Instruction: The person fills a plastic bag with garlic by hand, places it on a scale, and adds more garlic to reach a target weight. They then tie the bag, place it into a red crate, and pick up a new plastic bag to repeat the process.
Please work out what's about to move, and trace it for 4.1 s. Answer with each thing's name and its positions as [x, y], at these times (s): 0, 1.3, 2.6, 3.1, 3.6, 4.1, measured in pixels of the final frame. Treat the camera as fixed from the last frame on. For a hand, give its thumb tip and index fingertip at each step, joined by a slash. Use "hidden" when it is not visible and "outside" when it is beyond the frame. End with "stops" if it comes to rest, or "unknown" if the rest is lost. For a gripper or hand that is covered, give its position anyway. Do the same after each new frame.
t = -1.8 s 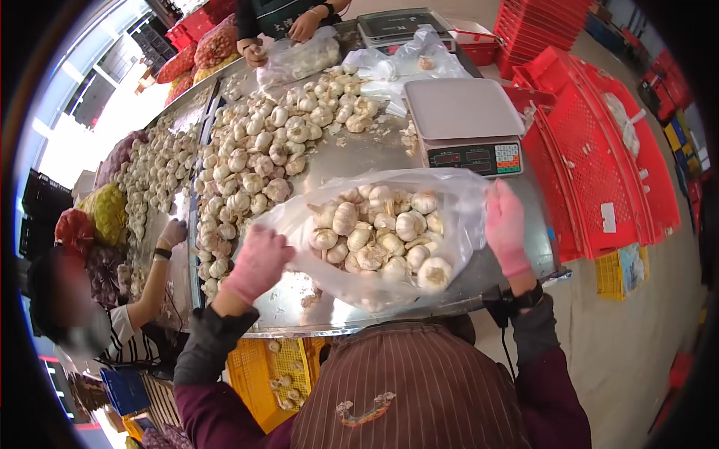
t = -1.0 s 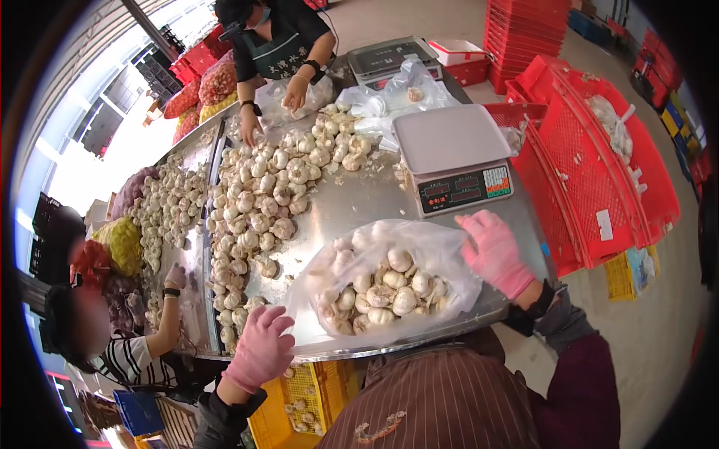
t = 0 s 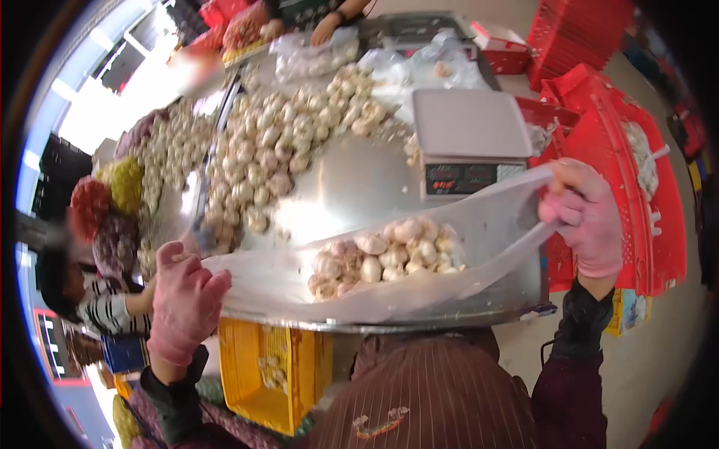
clear plastic bag of garlic: [384, 260] [506, 87] [470, 108] stops
white garlic bulb: hidden hidden hidden [482, 73] [454, 199] hidden
white garlic bulb: hidden hidden hidden [509, 74] [462, 221] hidden
left hand: [218, 289]/[222, 284] [386, 6]/[393, 4] [484, 90]/[479, 83] [485, 85]/[480, 68] [461, 199]/[453, 194] [342, 219]/[346, 218]
right hand: [562, 175]/[555, 185] [567, 5]/[564, 13] [504, 111]/[498, 96] [504, 87]/[510, 62] [461, 236]/[462, 198] [466, 258]/[462, 250]

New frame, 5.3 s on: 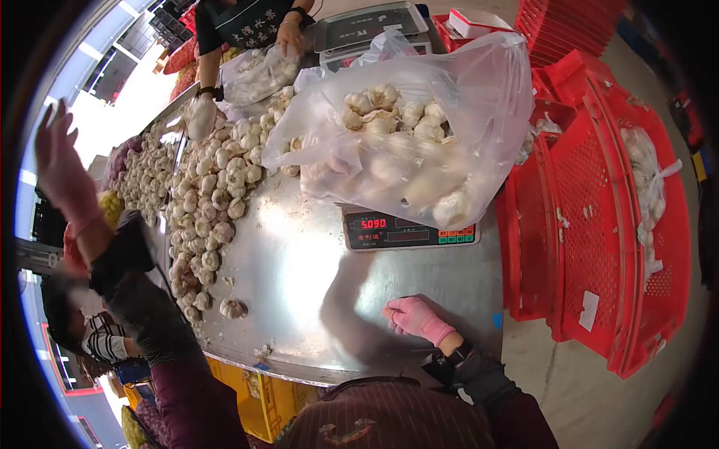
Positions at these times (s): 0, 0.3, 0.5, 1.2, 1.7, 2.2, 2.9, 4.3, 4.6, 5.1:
clear plastic bag of garlic: [399, 140] [399, 140] [399, 140] [383, 145] [262, 302] [308, 342] [334, 328] [325, 339] [359, 333] [352, 320]
garlic bulb with long stem: [200, 117] [313, 235] stops
right hand: [389, 312]/[387, 320] [381, 321]/[383, 315] [383, 224]/[387, 210] [475, 110]/[479, 110] [437, 336]/[392, 269] [395, 353]/[403, 343] [393, 378]/[402, 369] [394, 319]/[389, 321] [426, 316]/[421, 304] [445, 305]/[439, 302]

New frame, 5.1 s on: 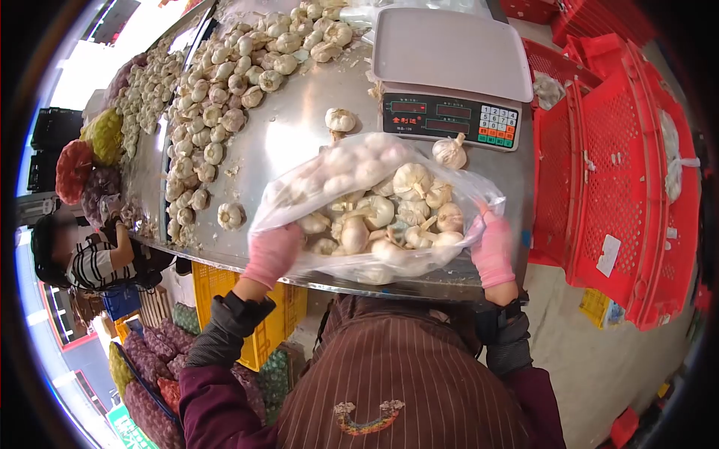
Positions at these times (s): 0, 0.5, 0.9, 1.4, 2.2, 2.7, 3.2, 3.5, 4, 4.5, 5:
clear plastic bag of garlic: [376, 211] [359, 210] [351, 219] [336, 211] [278, 208] [315, 213] [356, 217] [343, 212] [288, 200] [358, 211] [370, 196]
pinkish garlic bulb: [449, 153] [439, 159] [528, 194] hidden hidden hidden hidden hidden hidden hidden hidden
left hand: [295, 230]/[298, 221] [275, 206]/[249, 186] [245, 215]/[247, 197] [253, 205]/[258, 187] [220, 228]/[220, 217] [300, 199]/[302, 165] [288, 194]/[257, 175] [253, 180]/[253, 169] [190, 184]/[197, 166] [223, 196]/[215, 183] [328, 253]/[335, 235]
right hand: [483, 204]/[476, 200] [434, 165]/[449, 153] [555, 192]/[536, 172] [464, 202]/[506, 180] [406, 170]/[375, 164] [391, 188]/[376, 187] [469, 208]/[450, 198] [464, 196]/[444, 190] [311, 189]/[298, 139] [466, 194]/[457, 180] [475, 187]/[463, 180]

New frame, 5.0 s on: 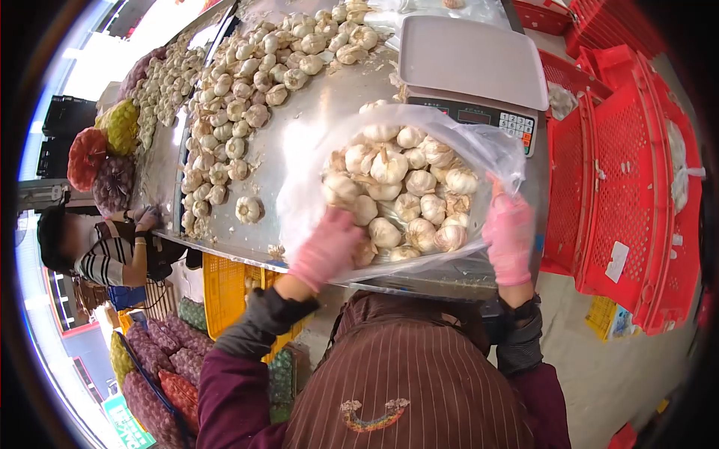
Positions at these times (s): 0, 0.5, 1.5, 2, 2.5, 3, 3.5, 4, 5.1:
clear plastic bag of garlic: [395, 193] [390, 192] [321, 191] [354, 200] [360, 198] [351, 172] [405, 209] [405, 198] [344, 195]
left hand: [349, 249]/[357, 232] [445, 246]/[455, 206] [261, 214]/[249, 199] [369, 166]/[370, 131] [293, 194]/[256, 184] [268, 155]/[279, 132] [264, 179]/[246, 152] [349, 232]/[353, 212] [239, 212]/[224, 187]
right hand: [496, 187]/[485, 181] [499, 203]/[490, 205] [415, 146]/[387, 137] [434, 171]/[425, 183] [457, 175]/[451, 198] [429, 186]/[410, 160] [520, 216]/[512, 222] [513, 195]/[500, 187] [455, 133]/[416, 107]

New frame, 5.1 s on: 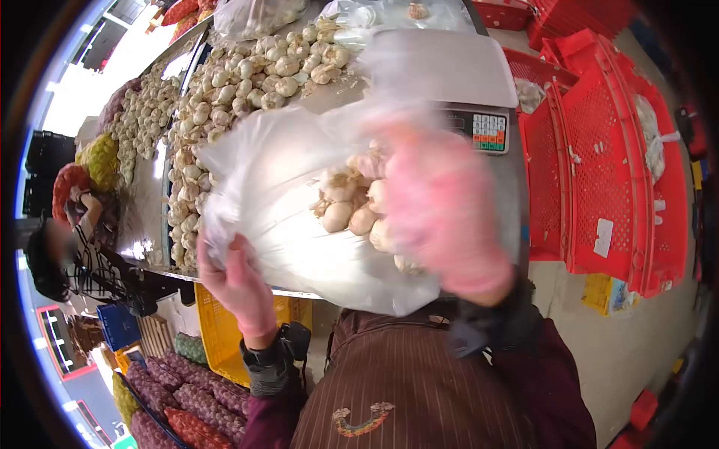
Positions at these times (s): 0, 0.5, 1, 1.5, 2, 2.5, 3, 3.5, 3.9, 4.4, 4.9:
clear plastic bag of garlic: [343, 208] [313, 212] [355, 198] [345, 206] [353, 204] [400, 213] [410, 213] [384, 201] [387, 202] [383, 206] [393, 216]
large white garlic bulb: hidden hidden hidden hidden hidden hidden hidden hidden [356, 226] [359, 233] [380, 230]
left hand: [237, 236]/[220, 213] [246, 243]/[224, 227] [422, 233]/[426, 214] [283, 212]/[285, 206] [220, 205]/[218, 191] [241, 210]/[234, 191] [384, 284]/[390, 261] [414, 215]/[406, 192] [351, 211]/[366, 202] [338, 219]/[373, 214] [296, 208]/[287, 202]
right hand: [440, 139]/[403, 120] [442, 165]/[428, 183] [470, 208]/[455, 205] [391, 176]/[382, 192] [282, 203]/[270, 209] [494, 207]/[486, 214] [500, 193]/[488, 190] [478, 201]/[466, 196] [483, 202]/[471, 198] [485, 200]/[470, 199] [510, 187]/[492, 180]

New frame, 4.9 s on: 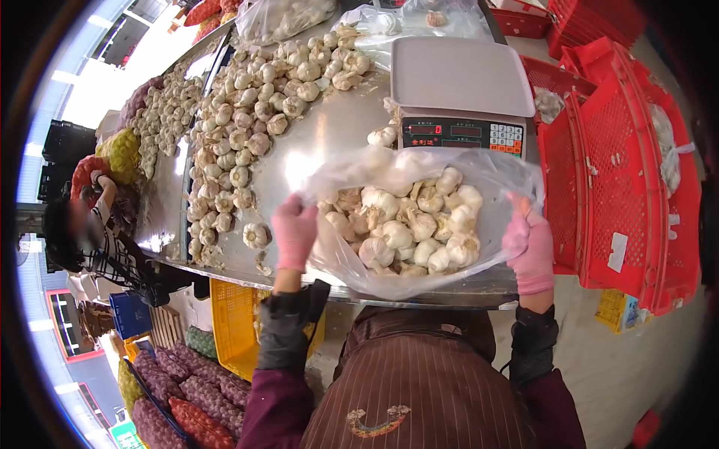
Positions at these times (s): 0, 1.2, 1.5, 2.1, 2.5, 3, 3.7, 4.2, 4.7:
clear plastic bag of garlic: [407, 222] [366, 211] [385, 217] [344, 207] [394, 222] [400, 212] [397, 211] [316, 204] [356, 214]
left hand: [312, 210]/[304, 204] [405, 201]/[405, 161] [403, 248]/[399, 223] [274, 185]/[282, 167] [266, 209]/[270, 190] [412, 266]/[418, 249] [310, 197]/[289, 192] [245, 245]/[245, 226] [303, 245]/[299, 211]
right hand: [523, 197]/[505, 190] [465, 197]/[444, 185] [508, 204]/[487, 191] [441, 165]/[412, 169] [486, 205]/[478, 209] [502, 203]/[496, 216] [515, 210]/[507, 221] [348, 174]/[314, 197] [475, 193]/[447, 178]

